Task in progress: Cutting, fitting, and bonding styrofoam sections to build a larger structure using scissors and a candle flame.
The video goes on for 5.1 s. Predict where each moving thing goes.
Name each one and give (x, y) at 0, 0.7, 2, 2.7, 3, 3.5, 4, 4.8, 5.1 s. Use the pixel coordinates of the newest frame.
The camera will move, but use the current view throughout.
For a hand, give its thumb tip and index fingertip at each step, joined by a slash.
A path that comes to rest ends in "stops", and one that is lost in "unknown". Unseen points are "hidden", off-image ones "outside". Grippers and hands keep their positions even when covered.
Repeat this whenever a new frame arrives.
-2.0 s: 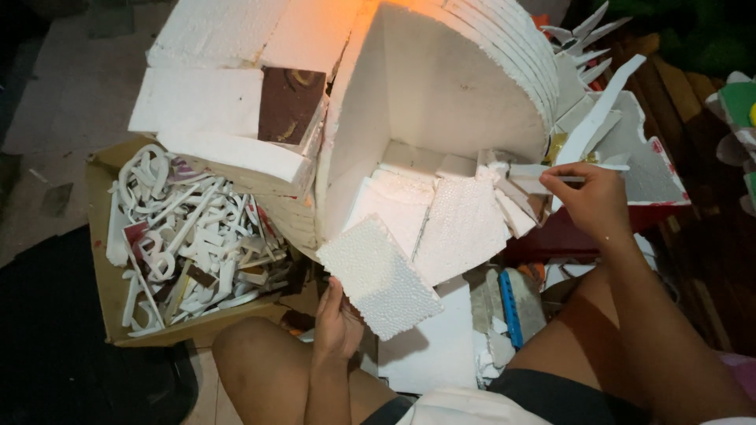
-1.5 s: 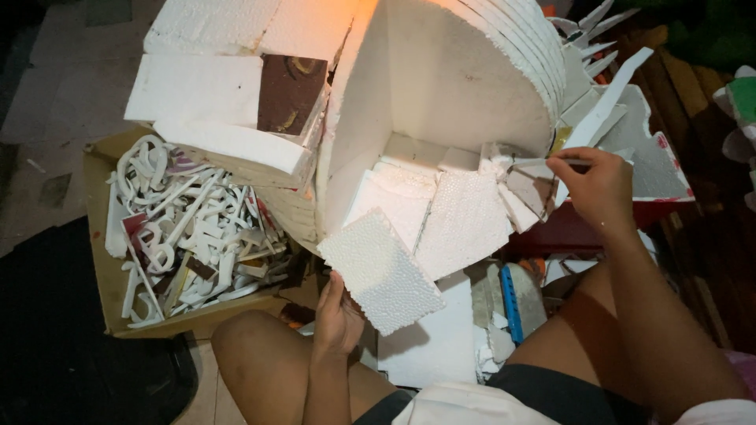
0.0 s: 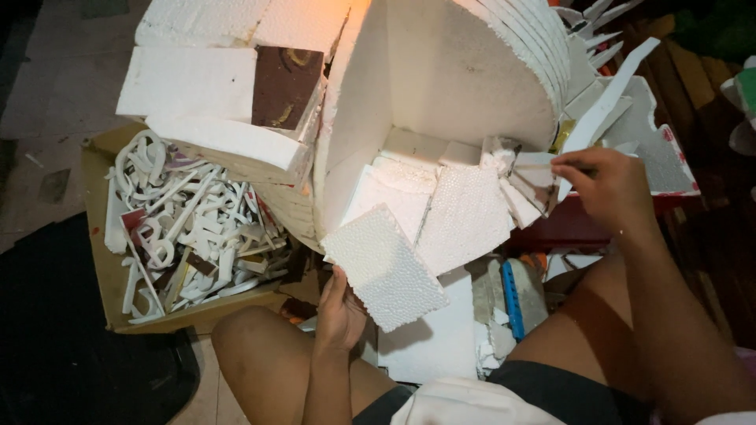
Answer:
thin glue stick: (552, 165) (553, 170) (558, 182) (559, 193) (553, 160) outside outside stops
right hand: (558, 174)/(559, 162) (552, 176)/(552, 165) (551, 186)/(552, 174) (560, 195)/(554, 185) (551, 165)/(553, 150) outside outside outside outside

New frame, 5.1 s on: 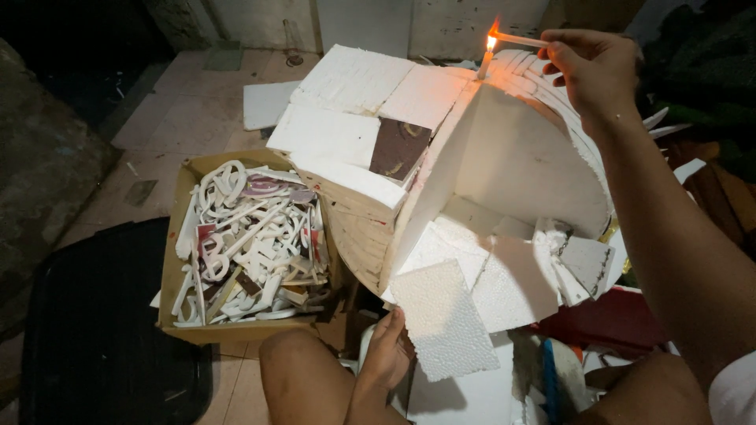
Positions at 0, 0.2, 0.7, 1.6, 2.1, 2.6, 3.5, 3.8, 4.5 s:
thin glue stick: (528, 41) (531, 43) (529, 42) (556, 51) (624, 268) (627, 282) (625, 288) (612, 270) (616, 276)
left hand: (398, 312)/(419, 305) (397, 311)/(420, 305) (397, 310)/(421, 304) (398, 313)/(419, 304) (406, 309)/(424, 319) (407, 309)/(429, 304) stops
right hand: (553, 48)/(544, 37) (558, 43)/(545, 40) (560, 40)/(542, 46) (604, 55)/(583, 61) (643, 276)/(648, 267) (619, 288)/(623, 280) (630, 293)/(633, 287) (613, 272)/(614, 263) (619, 281)/(619, 275)

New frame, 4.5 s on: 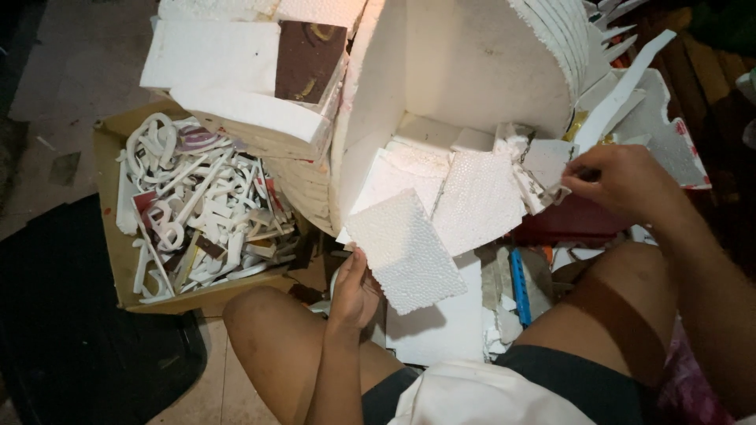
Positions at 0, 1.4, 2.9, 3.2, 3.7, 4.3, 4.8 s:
thin glue stick: (569, 177) (606, 39) outside stops
left hand: (357, 251)/(382, 241) (353, 255)/(380, 246) (349, 258)/(372, 247) (348, 257)/(373, 248) (349, 257)/(370, 252) (347, 257)/(372, 248) (348, 257)/(373, 246)
right hand: (572, 183)/(572, 176) (618, 56)/(615, 36) outside outside stops

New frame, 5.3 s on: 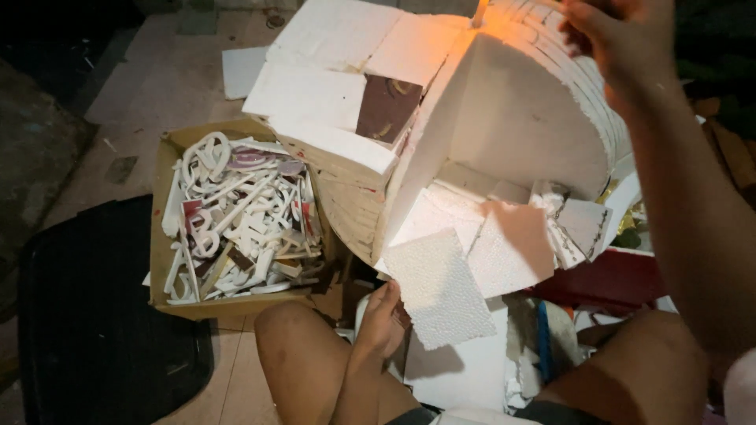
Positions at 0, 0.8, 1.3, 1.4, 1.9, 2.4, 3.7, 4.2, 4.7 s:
rectangular white styrofoam piece: (438, 288) (444, 290) (445, 290) (445, 290) (447, 289) (447, 291) (455, 248) (572, 206) (616, 199)
thin glue stick: (554, 100) (587, 225) (591, 230) (591, 233) (599, 242) (604, 257) (746, 254) (674, 239) (696, 227)
left hand: (393, 284)/(414, 282) (401, 286)/(421, 284) (401, 285)/(417, 291) (402, 286)/(417, 291) (403, 286)/(422, 287) (404, 286)/(424, 288) (427, 275)/(436, 280) (533, 204)/(542, 206) (582, 201)/(583, 208)
right hand: (572, 12)/(569, 12) (604, 231)/(601, 223) (596, 235)/(598, 229) (594, 238)/(598, 233) (597, 244)/(611, 248) (599, 256)/(613, 270) (720, 244)/(724, 236) (599, 278)/(659, 254) (642, 256)/(668, 251)

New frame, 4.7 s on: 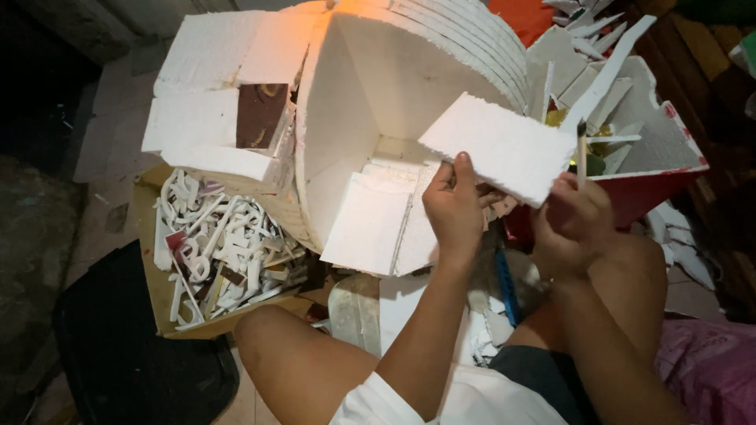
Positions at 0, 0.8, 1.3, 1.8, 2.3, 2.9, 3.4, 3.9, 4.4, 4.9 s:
rectangular white styrofoam piece: (497, 148) (506, 172) (501, 174) (502, 173) (503, 173) (503, 173) (496, 171) stops
thin glue stick: (581, 157) (577, 150) (569, 156) (564, 159) (571, 161) (564, 164) (574, 159) (568, 155) (574, 163) hidden
left hand: (460, 159)/(473, 163) (460, 172)/(452, 163) (456, 164)/(447, 157) (457, 164)/(449, 156) (462, 159)/(462, 144) (498, 184)/(470, 158) (497, 185)/(505, 164) (531, 205)/(507, 158) stops
right hand: (543, 198)/(554, 189) (557, 174)/(570, 161) (548, 171)/(561, 163) (545, 177)/(558, 168) (540, 177)/(560, 170) (538, 176)/(555, 175) (538, 174)/(565, 171) (538, 171)/(560, 168) (541, 167)/(573, 164) (574, 107)/(594, 88)

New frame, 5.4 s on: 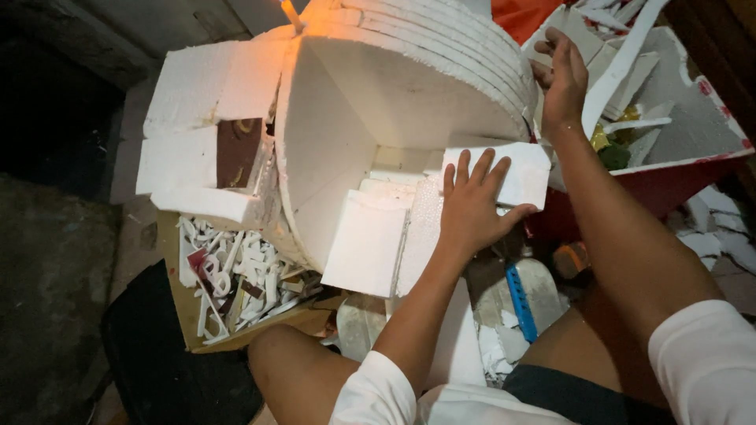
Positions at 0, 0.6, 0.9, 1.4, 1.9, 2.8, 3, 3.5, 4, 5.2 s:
left hand: (535, 208)/(503, 160) (534, 204)/(503, 157) (534, 204)/(503, 155) (534, 206)/(504, 157) (538, 206)/(507, 158) (507, 188)/(511, 159) (509, 188)/(511, 158) (509, 196)/(512, 164) (484, 191)/(499, 164) (441, 172)/(447, 146)
right hand: (566, 47)/(547, 31) (558, 51)/(543, 33) (548, 55)/(541, 36) (543, 61)/(544, 35) (539, 138)/(573, 95) (534, 161)/(583, 125) (535, 162)/(584, 127) (536, 164)/(580, 127) (536, 167)/(579, 130) (564, 171)/(594, 135)

